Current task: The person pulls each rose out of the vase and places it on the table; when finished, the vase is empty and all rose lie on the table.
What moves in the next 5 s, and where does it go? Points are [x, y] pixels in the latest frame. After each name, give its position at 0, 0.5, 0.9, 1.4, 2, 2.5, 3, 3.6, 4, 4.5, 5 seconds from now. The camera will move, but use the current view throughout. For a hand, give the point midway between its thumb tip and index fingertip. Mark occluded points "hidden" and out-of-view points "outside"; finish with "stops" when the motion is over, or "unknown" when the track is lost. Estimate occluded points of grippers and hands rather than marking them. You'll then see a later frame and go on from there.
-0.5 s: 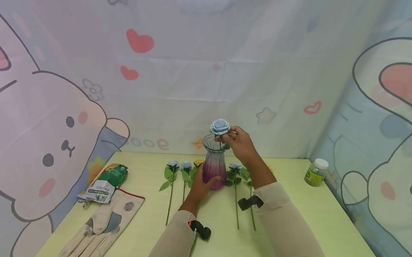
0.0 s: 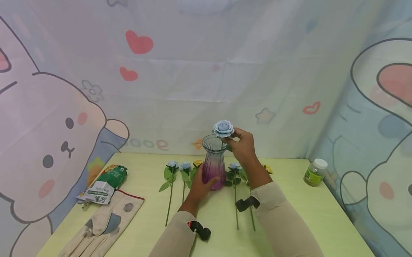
light blue rose: [221, 145] [224, 141] [225, 139] [226, 143] [240, 137] [246, 139] [244, 137] [247, 136] [254, 131] [267, 130] [269, 133]
right hand: [220, 135] [223, 131] [227, 128] [231, 131] [231, 137] [234, 137] [231, 138] [234, 138] [238, 133] [252, 133] [253, 137]

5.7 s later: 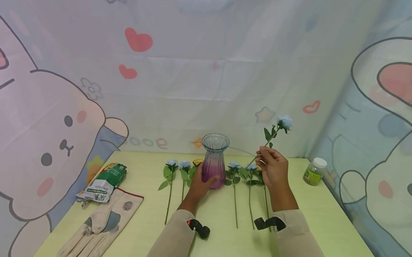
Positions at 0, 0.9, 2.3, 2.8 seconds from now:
light blue rose: [268, 141] [267, 153] [282, 180] [281, 186]
right hand: [255, 147] [255, 160] [273, 184] [271, 191]

